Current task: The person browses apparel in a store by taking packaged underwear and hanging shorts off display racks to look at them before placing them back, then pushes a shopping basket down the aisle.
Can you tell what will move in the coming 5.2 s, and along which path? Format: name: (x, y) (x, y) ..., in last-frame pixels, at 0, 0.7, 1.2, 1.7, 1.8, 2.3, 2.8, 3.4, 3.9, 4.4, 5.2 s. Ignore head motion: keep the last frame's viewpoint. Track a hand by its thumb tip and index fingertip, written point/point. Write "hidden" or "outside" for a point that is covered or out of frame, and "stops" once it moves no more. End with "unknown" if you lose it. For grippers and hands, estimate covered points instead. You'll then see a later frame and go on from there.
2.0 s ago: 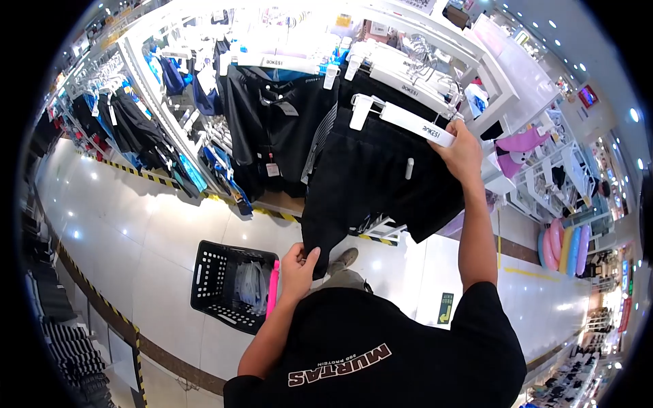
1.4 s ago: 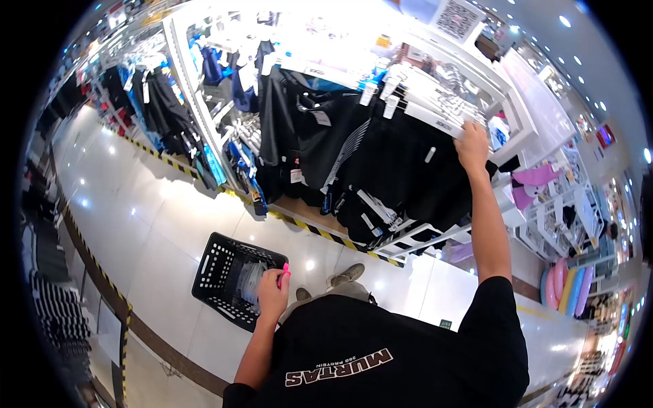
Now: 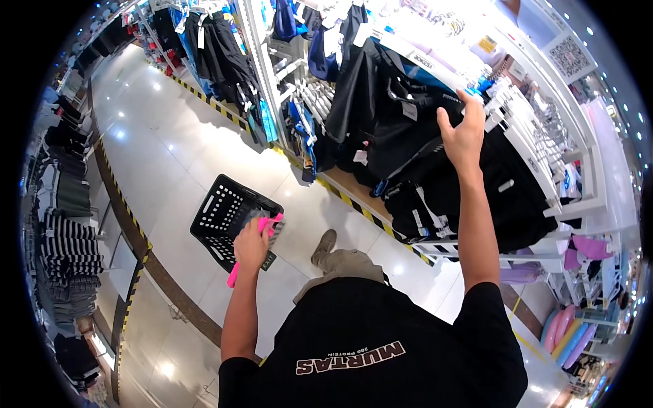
black shopping basket with pink handle: (235, 223) (226, 204) (228, 207) (228, 207) (228, 207) (228, 207) (228, 207) (228, 207) (228, 207) (222, 204) (211, 196)
black swim shorts with striped side on hanger: (393, 120) (387, 106) (369, 109) (370, 155) (381, 162) (435, 205) (435, 200) (380, 139) (400, 109) (386, 95) (387, 96)
left hand: (266, 228)/(258, 222) (247, 211)/(237, 204) (287, 156)/(278, 142) (352, 167)/(344, 163) (374, 188)/(362, 178) (415, 245)/(423, 232) (402, 219)/(410, 210) (314, 155)/(312, 161) (298, 162)/(300, 164) (257, 195)/(248, 185) (234, 197)/(221, 211)
right hand: (443, 110)/(459, 91) (433, 74)/(443, 62) (425, 76)/(436, 62) (444, 123)/(467, 118) (446, 128)/(471, 125) (468, 154)/(450, 130) (455, 140)/(443, 123) (436, 92)/(454, 83) (434, 73)/(441, 54) (431, 70)/(442, 56) (350, 140)/(351, 138)

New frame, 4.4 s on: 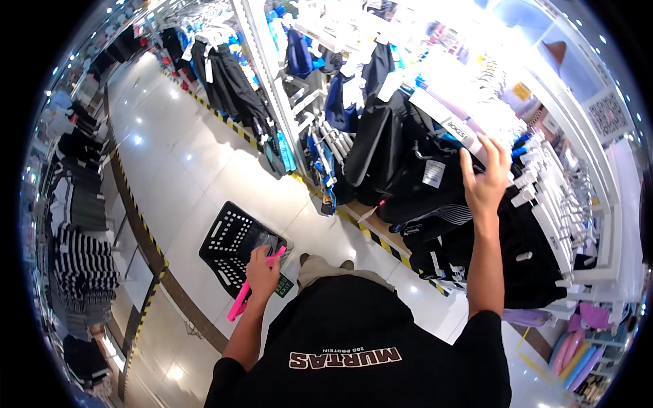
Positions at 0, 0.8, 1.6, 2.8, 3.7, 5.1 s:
black shopping basket with pink handle: (241, 250) (229, 243) (196, 209) (166, 183) stops
navy swimwear on hanger: (349, 97) (349, 97) (349, 97) (286, 125) (299, 139) (329, 80)
left hand: (277, 258)/(268, 248) (254, 258)/(241, 269) (203, 218)/(192, 228) (199, 137)/(196, 119) (214, 147)/(200, 124) (185, 204)/(180, 197)
right hand: (467, 151)/(481, 135) (372, 211)/(373, 208) (312, 78)/(321, 60) (262, 94)/(275, 82) (225, 92)/(234, 95) (324, 45)/(334, 30)

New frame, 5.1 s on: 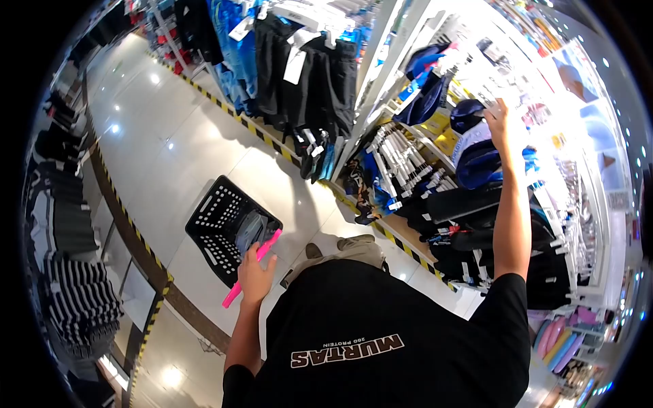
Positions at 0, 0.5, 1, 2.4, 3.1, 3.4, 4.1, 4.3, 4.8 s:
black shopping basket with pink handle: (233, 228) (215, 229) (204, 206) (177, 126) (158, 118) (152, 120) stops
navy swimwear on hanger: (459, 133) (472, 148) stops
black elastic-waist shorts on hanger: (304, 76) (304, 76) (304, 76) (304, 76) (302, 71) (293, 53) (276, 104) (263, 106) (257, 125)
left hand: (273, 257)/(257, 244) (259, 246)/(247, 249) (234, 222)/(222, 225) (181, 151)/(171, 157) (172, 127)/(168, 125) (182, 109)/(182, 105) (181, 93)/(183, 92) (158, 93)/(160, 90) (170, 122)/(180, 120)
right hand: (486, 112)/(497, 99) (477, 119)/(496, 107) (375, 152)/(385, 136) (294, 21)/(299, 6) (293, 9)/(302, 2) (272, 3)/outside (242, 32)/(257, 25) (238, 40)/(248, 38) (226, 32)/(218, 34)

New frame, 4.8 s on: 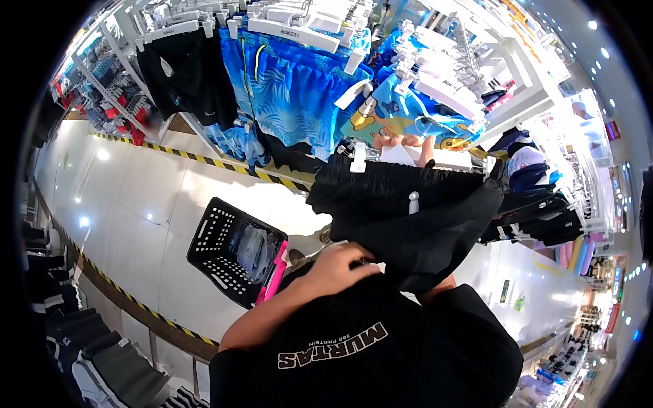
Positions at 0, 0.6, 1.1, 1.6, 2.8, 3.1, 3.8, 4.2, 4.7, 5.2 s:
black shopping basket with pink handle: (238, 252) (238, 252) (238, 252) (238, 252) (204, 250) (187, 229) (161, 178) (157, 172) (149, 156) (149, 156)
black elastic-waist shorts on hanger: (408, 216) (418, 231) (401, 168) (403, 138) (378, 135) stops
blue leaf-print shorts on hanger: (289, 94) (289, 94) (289, 94) (289, 94) (289, 94) (289, 94) (274, 77) (269, 85) (260, 124) (273, 91)
left hand: (375, 270)/(370, 258) (370, 261)/(367, 253) (343, 245)/(338, 243) (295, 233)/(296, 232) (264, 261)/(258, 253) (233, 242)/(230, 235) (191, 210)/(188, 205) (183, 205)/(179, 198) (198, 139)/(198, 134) (196, 116)/(196, 118)
right hand: (433, 148)/(410, 143) (427, 148)/(411, 156) (469, 133)/(479, 122) (457, 112)/(462, 98) (343, 144)/(351, 129) (321, 102)/(331, 83) (291, 41)/(303, 28) (291, 45)/(304, 32) (283, 61)/(301, 46) (319, 51)/(337, 44)

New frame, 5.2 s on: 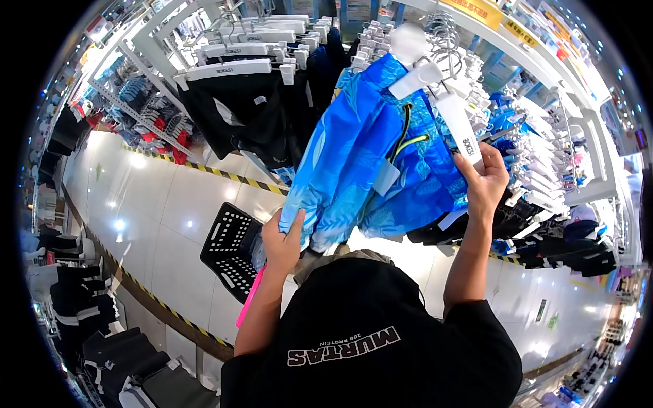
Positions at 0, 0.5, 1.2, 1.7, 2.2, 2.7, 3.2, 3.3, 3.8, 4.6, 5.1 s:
black shopping basket with pink handle: (236, 251) (236, 251) (236, 251) (236, 251) (236, 251) (228, 251) (215, 253) (215, 250) (198, 228) (161, 190) (160, 188)
blue leaf-print shorts on hanger: (375, 163) (450, 208) (469, 236) (387, 166) (388, 145) (368, 151) (369, 143) stops
left hand: (303, 212)/(300, 209) (415, 300)/(427, 282) (403, 270)/(405, 264) (323, 250)/(318, 237) (263, 255)/(259, 250) (269, 268)/(259, 268) (262, 263)/(255, 270) (258, 261)/(251, 267) (227, 246)/(220, 252) (189, 208)/(184, 213) (183, 203)/(180, 208)
right hand: (457, 155)/(472, 145) (467, 155)/(469, 141) (484, 182)/(476, 148) (443, 128)/(458, 108) (435, 128)/(439, 103) (434, 137)/(443, 115) (307, 246)/(305, 241) (299, 261)/(297, 256) (289, 209)/(289, 203) (220, 77)/(224, 56) (221, 82)/(233, 68)

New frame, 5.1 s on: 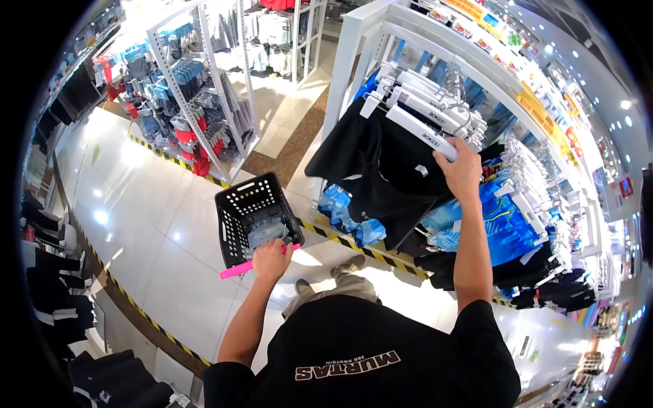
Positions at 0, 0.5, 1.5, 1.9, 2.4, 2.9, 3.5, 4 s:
black shopping basket with pink handle: (257, 221) (263, 229) (263, 229) (263, 229) (263, 229) (258, 226) (238, 221) (235, 195)
black swim trunks with small logo on hanger: (383, 171) (367, 190) (422, 236) (445, 249) (398, 198) (394, 176) (378, 164) (378, 164)
left hand: (291, 246)/(281, 250) (298, 217)/(281, 202) (414, 326)/(418, 315) (388, 274)/(376, 250) (360, 262)/(357, 249) (270, 261)/(258, 251) (256, 263)/(246, 261) (241, 233)/(235, 231)
right hand: (438, 153)/(449, 144) (435, 180)/(447, 166) (446, 216)/(432, 207) (456, 210)/(430, 209) (434, 177)/(439, 179) (424, 142)/(441, 130) (432, 158)/(449, 145) (257, 240)/(255, 216)

